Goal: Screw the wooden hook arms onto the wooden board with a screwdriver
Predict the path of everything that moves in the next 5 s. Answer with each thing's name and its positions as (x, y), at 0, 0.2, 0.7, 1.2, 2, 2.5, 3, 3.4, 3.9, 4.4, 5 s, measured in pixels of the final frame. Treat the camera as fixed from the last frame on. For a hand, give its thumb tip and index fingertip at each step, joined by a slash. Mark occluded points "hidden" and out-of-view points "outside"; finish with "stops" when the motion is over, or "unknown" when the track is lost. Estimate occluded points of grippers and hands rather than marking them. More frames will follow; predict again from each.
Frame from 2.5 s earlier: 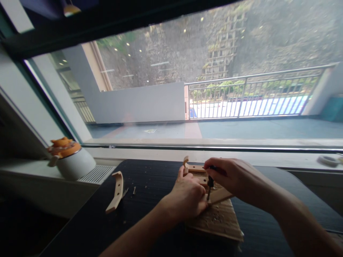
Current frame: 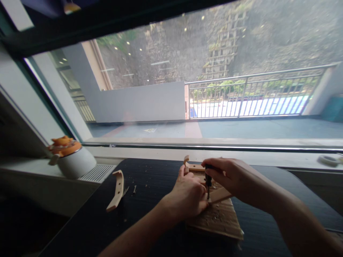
right hand: (207, 169)/(202, 173) (208, 168)/(207, 173) (209, 173)/(202, 173) (211, 168)/(206, 171) (207, 174)/(196, 172) (207, 170)/(207, 175) (207, 175)/(196, 174) (207, 172)/(203, 176) (210, 168)/(211, 171) (208, 176)/(203, 180) (208, 172)/(213, 177)

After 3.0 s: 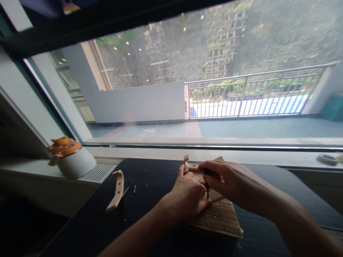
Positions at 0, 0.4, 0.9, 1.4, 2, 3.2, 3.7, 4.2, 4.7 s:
right hand: (206, 175)/(196, 173) (207, 172)/(203, 175) (209, 167)/(211, 171) (207, 175)/(203, 179) (208, 171)/(212, 176) (206, 173)/(198, 174) (206, 171)/(209, 177) (207, 171)/(199, 170) (207, 169)/(208, 172)

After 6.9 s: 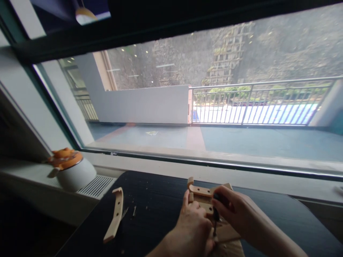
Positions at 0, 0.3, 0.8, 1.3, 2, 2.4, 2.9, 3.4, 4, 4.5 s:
black-handled screwdriver: (216, 213) (217, 217) (215, 218) (213, 219) (217, 221) stops
left hand: (219, 244)/(211, 231) (217, 241)/(214, 232) (217, 239)/(214, 232) (215, 237)/(214, 233) (191, 236)/(192, 208) (194, 234)/(191, 211) (194, 234)/(192, 213) stops
right hand: (214, 200)/(215, 204) (223, 213)/(220, 219) (216, 215)/(217, 216) (223, 213)/(218, 225) (224, 213)/(216, 217) (227, 217)/(221, 225) (223, 215)/(221, 217) (219, 214)/(218, 222) (217, 216)/(215, 218) (216, 210)/(217, 215)

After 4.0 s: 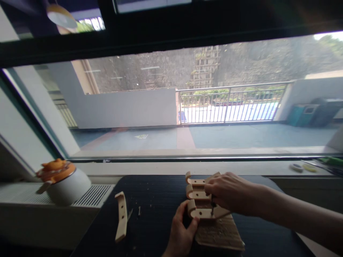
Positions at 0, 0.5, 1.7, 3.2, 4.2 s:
right hand: (213, 196)/(212, 198) (212, 192)/(213, 196) (212, 189)/(213, 194) (215, 198)/(216, 205) (212, 199)/(209, 206)

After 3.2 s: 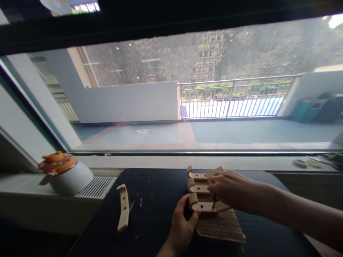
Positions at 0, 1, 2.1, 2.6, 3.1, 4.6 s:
right hand: (217, 193)/(219, 200) (214, 194)/(211, 200) (216, 196)/(210, 203) (213, 191)/(215, 191) (215, 198)/(212, 203) (218, 193)/(221, 198)

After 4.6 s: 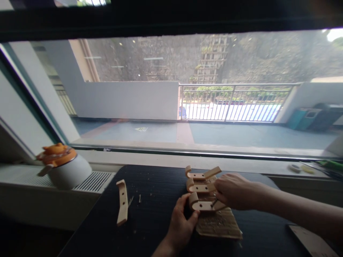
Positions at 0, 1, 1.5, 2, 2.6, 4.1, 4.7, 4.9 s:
black-handled screwdriver: (218, 198) (218, 200) (214, 201) (218, 200) (220, 210) (222, 207) stops
left hand: (196, 211)/(195, 196) (196, 211)/(195, 196) (196, 211)/(195, 196) (197, 215)/(197, 203) (199, 225)/(201, 215) (200, 225)/(202, 215) (203, 225)/(202, 214) (203, 224)/(203, 214)
right hand: (218, 192)/(221, 196) (221, 197)/(224, 202) (219, 197)/(214, 204) (219, 195)/(220, 200) (226, 208)/(222, 213) (228, 204)/(223, 204) (230, 208)/(224, 215) (222, 201)/(230, 210)

